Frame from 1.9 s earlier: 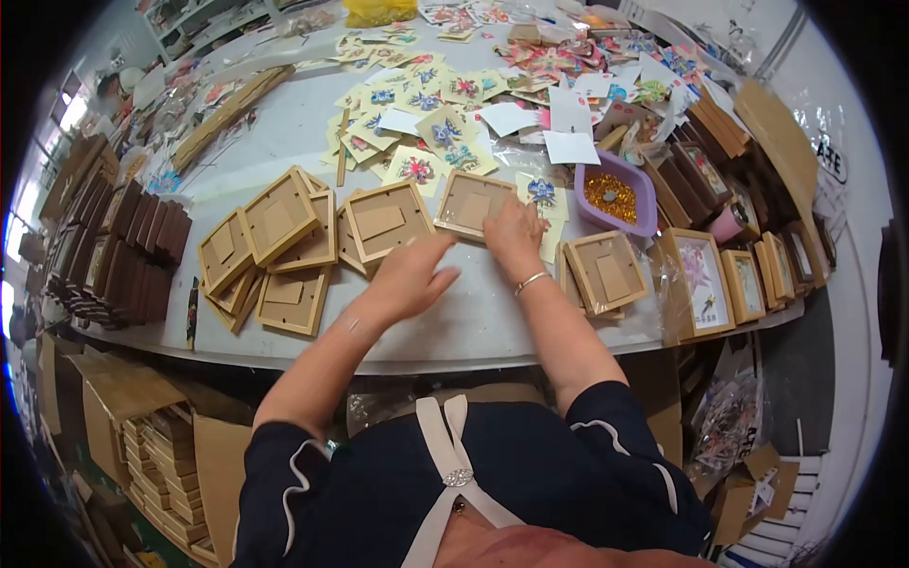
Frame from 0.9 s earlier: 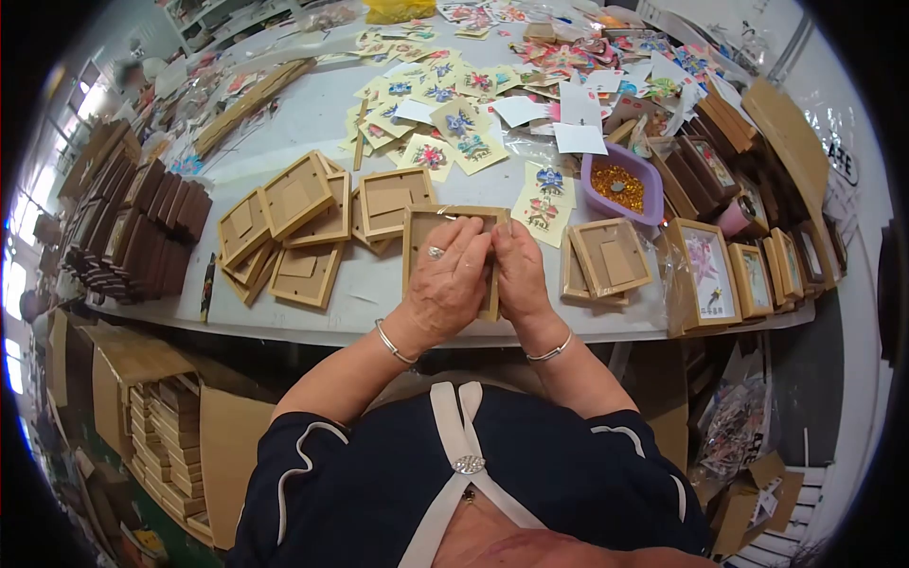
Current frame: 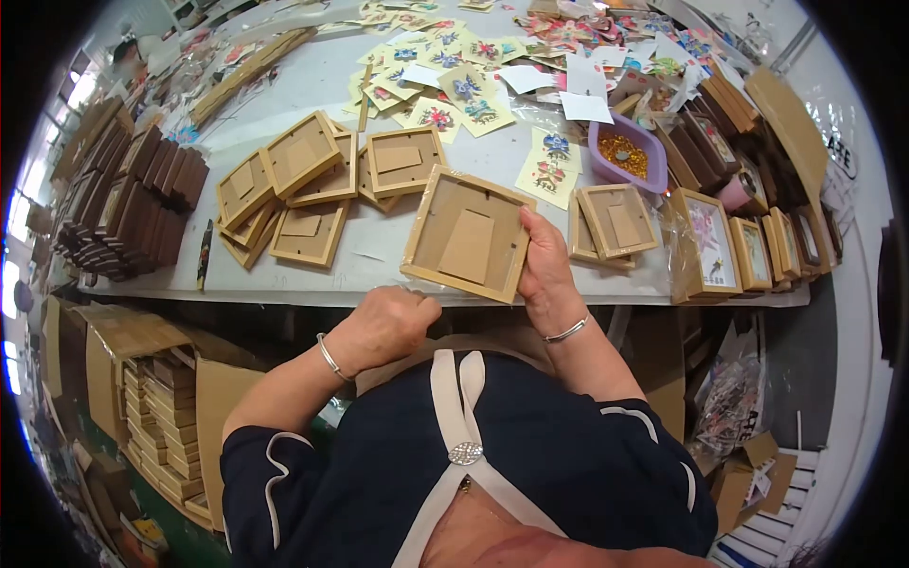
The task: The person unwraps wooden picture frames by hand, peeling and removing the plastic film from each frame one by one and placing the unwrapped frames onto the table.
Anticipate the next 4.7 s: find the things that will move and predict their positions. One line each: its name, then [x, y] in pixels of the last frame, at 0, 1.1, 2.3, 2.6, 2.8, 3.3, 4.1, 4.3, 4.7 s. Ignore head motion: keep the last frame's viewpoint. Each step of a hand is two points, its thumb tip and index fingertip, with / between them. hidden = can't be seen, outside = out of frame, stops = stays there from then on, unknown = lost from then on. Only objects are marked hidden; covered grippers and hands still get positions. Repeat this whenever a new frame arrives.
light wooden picture frame: [467, 236] [498, 268] [372, 153] [399, 152] stops
light wooden picture frame: [618, 220] [618, 220] [618, 220] [618, 220] [618, 220] [620, 219] [506, 211] [485, 222] [454, 281]
clear plastic film: [462, 248] [487, 268] [658, 256] hidden hidden hidden hidden hidden hidden
clear plastic film: [618, 220] [618, 220] [618, 220] [618, 220] [618, 220] [620, 219] [506, 211] [485, 222] [454, 281]
left hand: [421, 323]/[420, 319] [412, 306]/[397, 262] [337, 143]/[326, 146] [311, 65]/[386, 11] [199, 130]/outside [496, 334]/[559, 236] [557, 382]/[571, 363] [471, 216]/[466, 182] [456, 266]/[446, 256]
right hand: [523, 213]/[507, 210] [522, 225]/[501, 215] [646, 299]/[653, 291] [638, 235]/[650, 242] [640, 225]/[650, 238] [654, 227]/[653, 235] [562, 214]/[564, 204] [532, 223]/[537, 210] [490, 289]/[493, 266]

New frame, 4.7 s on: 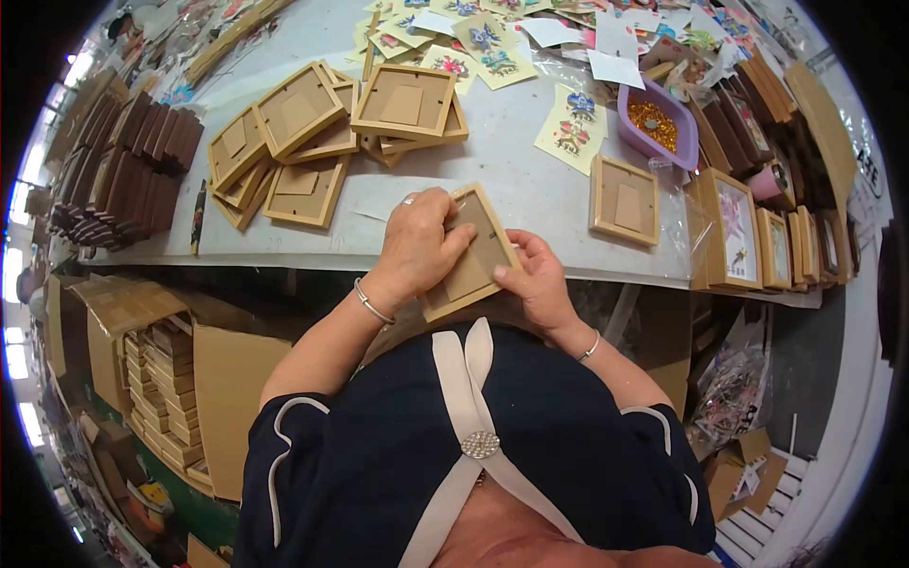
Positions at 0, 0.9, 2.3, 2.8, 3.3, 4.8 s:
light wooden picture frame: [463, 251] [524, 221] [487, 284] [495, 259] [394, 78] [384, 80]
light wooden picture frame: [625, 200] [625, 200] [625, 200] [625, 200] [625, 200] [507, 293]
clear plastic film: [463, 251] [482, 237] [486, 286] [545, 270] [691, 230] hidden
clear plastic film: [625, 200] [625, 200] [625, 200] [625, 200] [625, 200] [493, 284]
left hand: [466, 234]/[455, 222] [465, 321]/[457, 330] [472, 259]/[477, 254] [457, 252]/[458, 222] [358, 63]/[348, 61] [484, 274]/[482, 264]
right hand: [503, 262]/[507, 236] [555, 206]/[544, 205] [525, 233]/[502, 222] [566, 225]/[552, 234] [666, 260]/[668, 262] [513, 273]/[507, 254]

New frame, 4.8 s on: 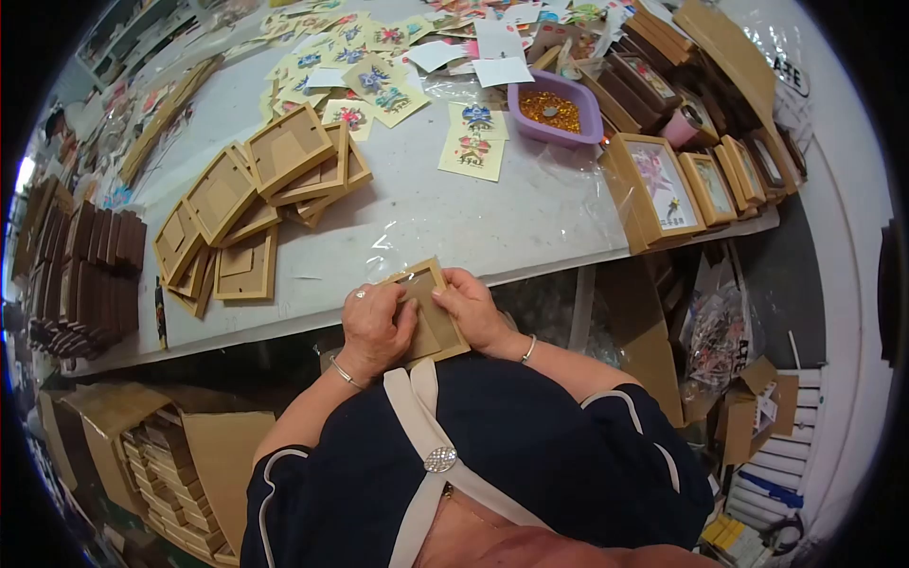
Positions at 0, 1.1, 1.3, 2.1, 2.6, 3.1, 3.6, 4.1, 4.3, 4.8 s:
light wooden picture frame: [423, 315] [457, 288] [431, 296] [462, 296] [468, 288] [411, 241] [417, 225] stops
clear plastic film: [423, 310] [414, 279] [387, 263] [453, 234] [505, 256] [586, 317] hidden hidden hidden hidden
left hand: [411, 303]/[405, 295] [379, 295]/[378, 293] [357, 251]/[353, 239] [425, 309]/[433, 274] [426, 301]/[429, 267] [383, 250]/[383, 243] [403, 244]/[392, 216] [430, 263]/[414, 228] stops
right hand: [441, 294]/[432, 278] [468, 259]/[450, 259] [445, 272]/[427, 269] [470, 246]/[467, 257] [503, 247]/[508, 265] [629, 296]/[638, 306] [508, 236]/[510, 221] [555, 110]/[553, 109] [556, 116]/[555, 114] [554, 83]/[555, 91]

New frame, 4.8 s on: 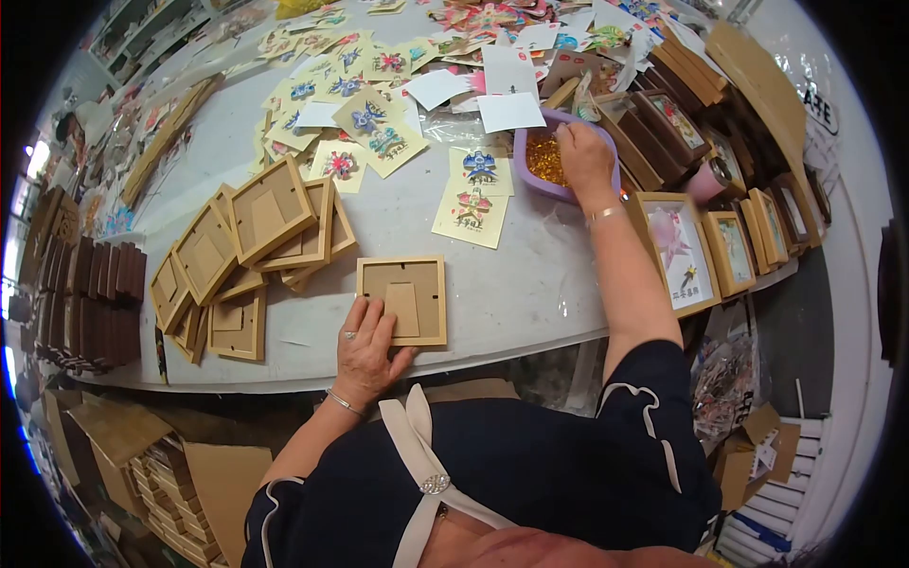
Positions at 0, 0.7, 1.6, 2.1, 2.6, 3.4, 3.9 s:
light wooden picture frame: [401, 301] [396, 308] [399, 305] [407, 305] [402, 301] [413, 312] [416, 319]
left hand: [413, 345]/[395, 316] [401, 344]/[386, 319] [379, 297]/[378, 297] [389, 264]/[383, 267] [415, 303]/[401, 311] [383, 315]/[378, 317] [385, 304]/[381, 307]
right hand: [568, 134]/[569, 142] [445, 220]/[441, 228] [413, 278]/[408, 256] [408, 266]/[412, 256] [442, 319]/[442, 273] [450, 326]/[449, 294] [409, 290]/[393, 269]

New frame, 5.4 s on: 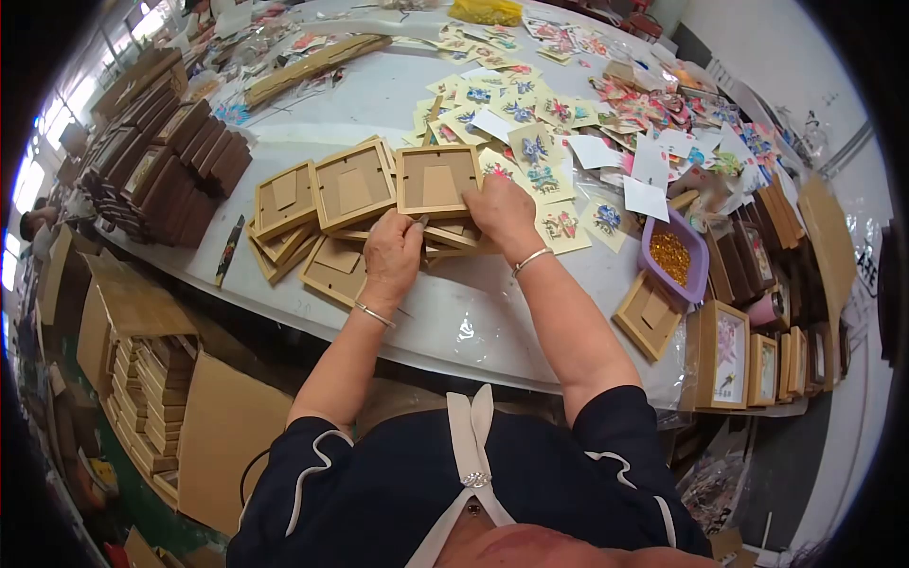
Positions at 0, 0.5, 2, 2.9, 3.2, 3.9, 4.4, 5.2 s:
light wooden picture frame: [446, 224] [446, 224] [446, 224] [446, 224] [446, 224] [446, 224] [470, 218] [540, 333]
light wooden picture frame: [438, 180] [543, 323] [539, 340] [533, 332] [537, 329] [668, 329] stops
small flat metal tool: [423, 222] [509, 366] hidden hidden hidden [468, 275] [447, 230] hidden
left hand: [416, 230]/[415, 233] [501, 368]/[496, 367] [536, 306]/[530, 308] [527, 359]/[515, 360] [534, 381]/[531, 382] [462, 291]/[463, 287] [437, 240]/[434, 244] [537, 305]/[533, 308]
right hand: [472, 193]/[487, 202] [574, 350]/[578, 346] [545, 307]/[548, 297] [538, 376]/[541, 354] [538, 374]/[548, 364] [634, 325]/[653, 311] [499, 246]/[506, 253] [550, 306]/[553, 293]

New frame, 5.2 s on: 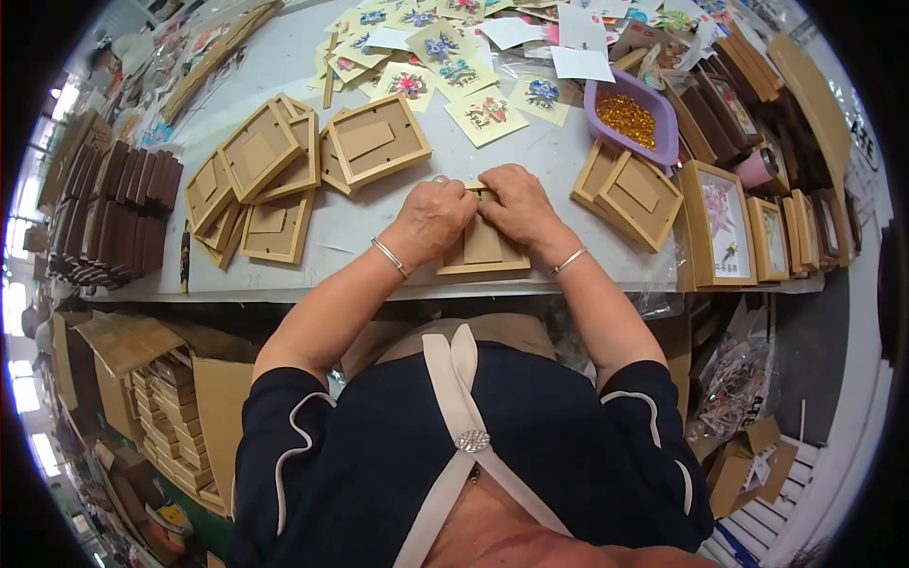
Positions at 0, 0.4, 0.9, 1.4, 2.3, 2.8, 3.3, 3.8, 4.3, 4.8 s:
light wooden picture frame: [379, 139] [379, 139] [379, 139] [379, 139] [379, 139] [379, 139] [379, 139] [397, 157] [458, 212] [460, 213]
light wooden picture frame: [481, 231] [479, 230] [479, 247] [476, 247] [465, 224] [484, 227] [650, 190] stops
small flat metal tool: hidden hidden hidden hidden hidden [432, 232] [359, 176] [373, 180] hidden hidden
left hand: [466, 201]/[461, 206] [466, 186]/[458, 188] [456, 212]/[451, 216] [438, 206]/[434, 211] [480, 273]/[475, 273] [421, 246]/[421, 246] [355, 189]/[355, 184] [371, 194]/[371, 199] [436, 192]/[431, 196] [448, 174]/[440, 178]
right hand: [485, 199]/[485, 184] [485, 189]/[493, 189] [473, 200]/[471, 186] [465, 206]/[464, 192] [488, 279]/[484, 255] [515, 270]/[515, 258] [604, 201]/[618, 177] [439, 193]/[443, 159] [468, 183]/[471, 163] [462, 178]/[470, 176]

